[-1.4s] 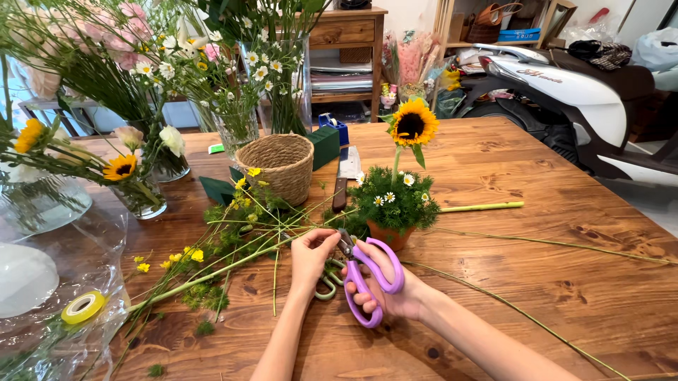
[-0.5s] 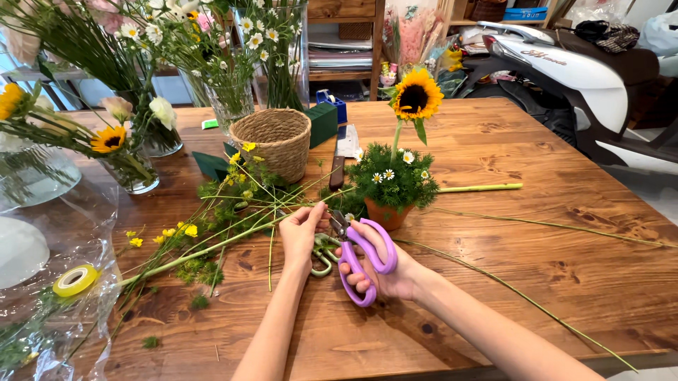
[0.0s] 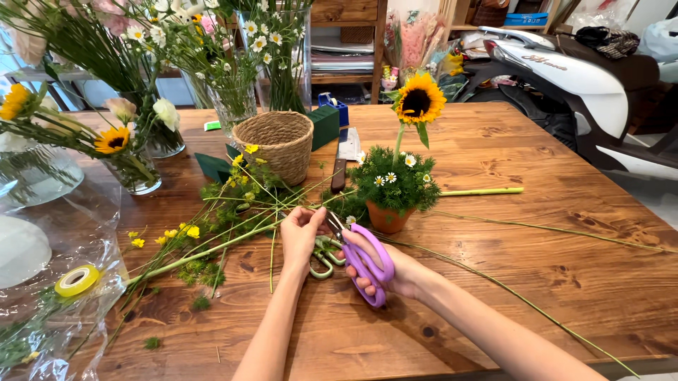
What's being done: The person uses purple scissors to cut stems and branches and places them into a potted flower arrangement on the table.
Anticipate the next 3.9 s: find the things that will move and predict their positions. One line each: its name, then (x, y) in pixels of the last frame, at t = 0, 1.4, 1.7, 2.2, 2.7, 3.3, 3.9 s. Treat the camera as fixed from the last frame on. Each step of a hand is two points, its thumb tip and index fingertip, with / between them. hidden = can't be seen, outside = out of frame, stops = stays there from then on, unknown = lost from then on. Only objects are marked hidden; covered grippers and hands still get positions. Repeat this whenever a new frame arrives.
purple scissors: (362, 259) (392, 280) stops
thin curved green sprig: hidden (343, 199) (374, 225) (376, 227) (472, 162) (431, 156) (432, 170)
left hand: (325, 210)/(323, 215) (345, 221)/(344, 221) (369, 240)/(371, 240) (377, 241)/(382, 238) (361, 224)/(366, 212) (346, 220)/(352, 212) (343, 212)/(349, 205)
right hand: (346, 232)/(341, 257) (388, 291)/(373, 263) (375, 239)/(370, 231) (378, 250)/(373, 242) (454, 183)/(453, 169) (425, 180)/(422, 174) (429, 178)/(425, 174)

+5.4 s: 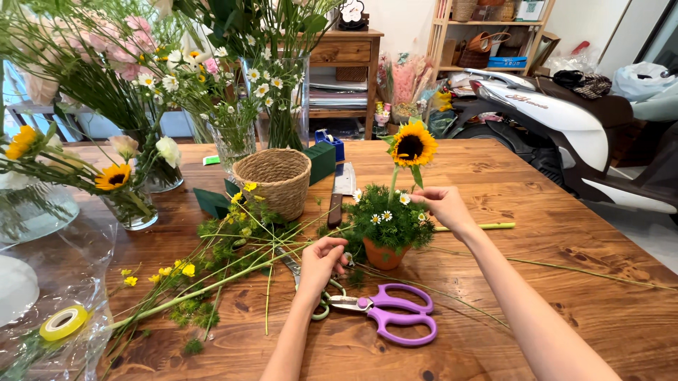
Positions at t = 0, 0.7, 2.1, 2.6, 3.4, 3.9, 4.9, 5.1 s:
thin curved green sprig: (413, 190) (410, 189) (399, 186) stops
left hand: (342, 249)/(347, 242) (342, 248)/(348, 241) (377, 176)/(384, 171) (357, 176)/(363, 171) (350, 180)/(356, 174) (348, 183)/(355, 177) stops
right hand: (410, 198)/(411, 195) (407, 196)/(408, 194) (401, 197)/(393, 197) (396, 201)/(388, 202) (408, 199)/(401, 198) (408, 204)/(403, 204) (402, 203)/(390, 202) (409, 201)/(396, 201)

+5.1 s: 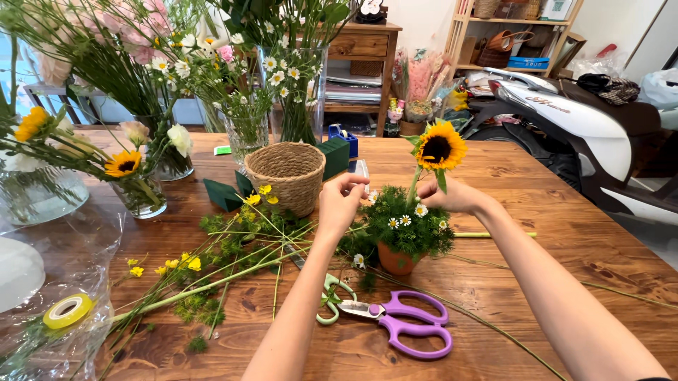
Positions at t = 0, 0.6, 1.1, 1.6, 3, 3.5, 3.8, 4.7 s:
purple scissors: (403, 320) (403, 320) (403, 320) (403, 320) (403, 320) (403, 320) (402, 316) (408, 306)
left hand: (363, 188)/(370, 183) (363, 190)/(371, 184) (369, 182)/(376, 177) (370, 175)/(377, 170) (355, 185)/(363, 178) (336, 253)/(340, 250) (342, 263)/(337, 269) (321, 247)/(338, 247)
right hand: (425, 205)/(411, 204) (428, 202)/(414, 202) (429, 204)/(417, 202) (427, 203)/(415, 203) (449, 205)/(433, 201) (435, 291)/(436, 295) (416, 329)/(406, 301) (404, 316)/(395, 294)

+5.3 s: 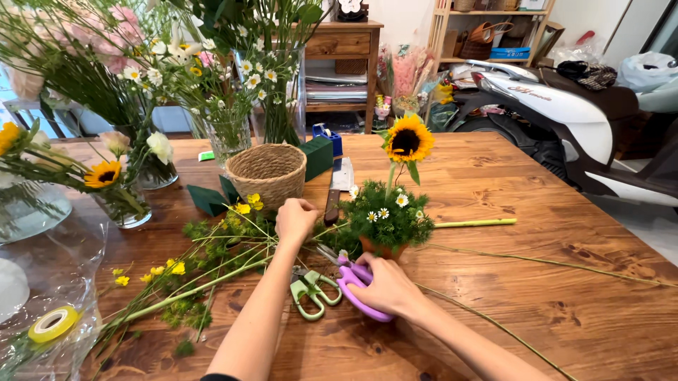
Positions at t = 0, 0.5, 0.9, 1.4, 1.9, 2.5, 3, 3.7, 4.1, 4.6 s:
purple scissors: (358, 280) (353, 280) (353, 286) (346, 283) (341, 273) (341, 280) (347, 279) stops
short green stem with bud: hidden hidden hidden (317, 206) (322, 204) (321, 199) (339, 185) (355, 191) stops
left hand: (314, 213)/(318, 212) (301, 231)/(299, 228) (308, 233)/(306, 236) (314, 231)/(311, 235) (317, 229)/(317, 223) (331, 224)/(330, 217) (356, 201)/(351, 204) (366, 207)/(365, 210) (367, 205)/(366, 207) (367, 208)/(371, 207)
right hand: (347, 284)/(356, 270) (337, 283)/(356, 269) (339, 291)/(357, 276) (332, 285)/(352, 270) (330, 282)/(344, 260) (339, 282)/(342, 261) (370, 287)/(372, 290) stops

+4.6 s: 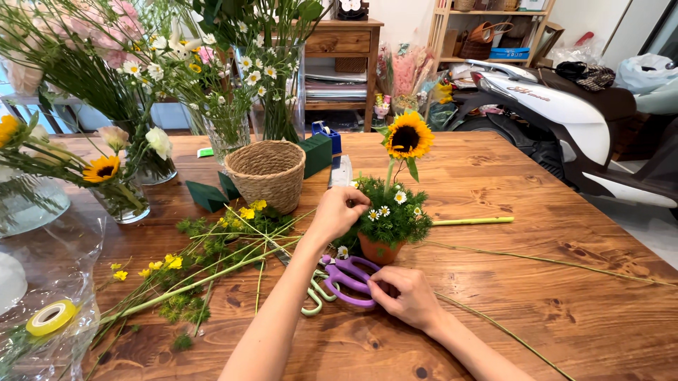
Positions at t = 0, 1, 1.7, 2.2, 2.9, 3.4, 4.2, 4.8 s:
purple scissors: (346, 277) (346, 277) (346, 277) (346, 277) (345, 281) (347, 281) (376, 286) (372, 294)
left hand: (366, 206)/(371, 205) (367, 207)/(369, 209) (366, 210)/(367, 212) (368, 207)/(362, 213) (334, 224)/(334, 232) (299, 240)/(302, 239) (314, 274)/(313, 274) (309, 286)/(308, 283)
right hand: (370, 283)/(372, 286) (371, 284)/(372, 286) (371, 285)/(372, 287) (370, 284)/(371, 287) (363, 287)/(361, 281) (357, 300)/(345, 266) (378, 302)/(372, 267) (370, 308)/(366, 276)

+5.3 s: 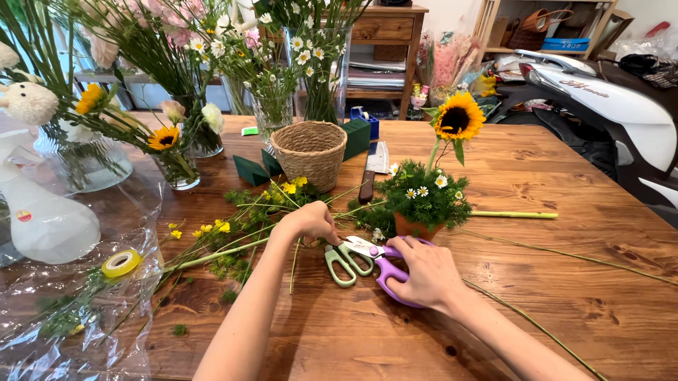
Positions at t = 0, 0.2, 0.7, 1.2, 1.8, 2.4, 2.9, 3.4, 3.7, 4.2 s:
small leafy green sprig: hidden hidden hidden (363, 205) (366, 209) (350, 214) (352, 181) (357, 159) (360, 150) (385, 147)
left hand: (337, 242)/(336, 240) (337, 241)/(337, 238) (336, 235)/(337, 231) (351, 236)/(357, 237) (366, 237)/(366, 238) (355, 234)/(355, 230) (365, 190)/(361, 191) (376, 168)/(372, 166) (379, 156)/(376, 157) (397, 165)/(393, 163)
right hand: (391, 281)/(387, 247) (390, 282)/(386, 248) (389, 279)/(385, 248) (376, 256)/(380, 232) (382, 240)/(377, 241) (360, 238)/(353, 236) (412, 254)/(428, 270) (393, 233)/(410, 225) (389, 234)/(404, 235) (395, 234)/(415, 216)

